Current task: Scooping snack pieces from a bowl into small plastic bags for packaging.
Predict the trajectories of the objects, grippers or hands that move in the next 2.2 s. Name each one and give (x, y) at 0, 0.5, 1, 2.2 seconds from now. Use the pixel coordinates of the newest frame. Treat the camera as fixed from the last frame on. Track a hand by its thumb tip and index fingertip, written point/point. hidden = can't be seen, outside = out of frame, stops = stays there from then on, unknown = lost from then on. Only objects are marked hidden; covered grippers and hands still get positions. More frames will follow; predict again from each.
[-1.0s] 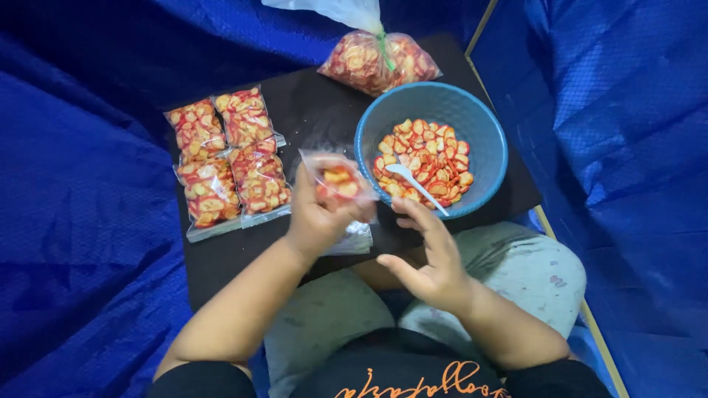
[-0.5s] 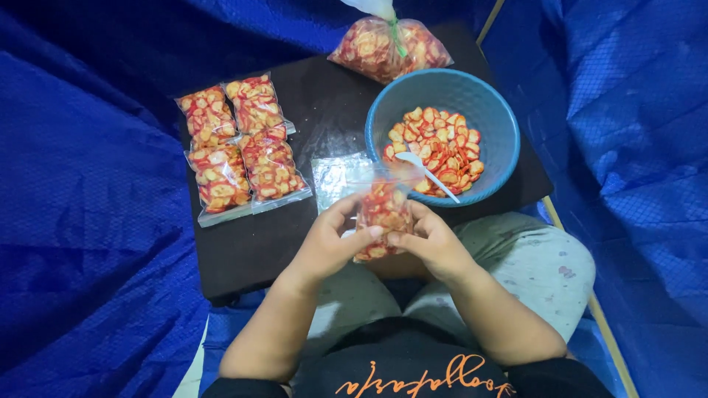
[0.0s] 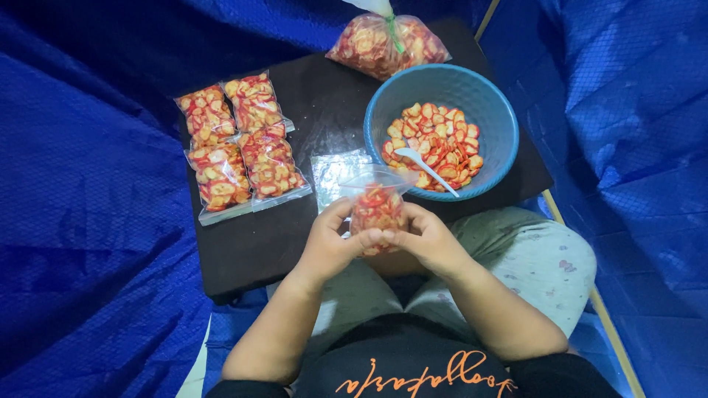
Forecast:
left hand: (386, 235)/(373, 209) (384, 240)/(374, 211) (384, 242)/(371, 202) (389, 252)/(377, 235)
right hand: (382, 237)/(382, 221) (382, 248)/(384, 227) (383, 236)/(382, 219) (386, 251)/(388, 235)

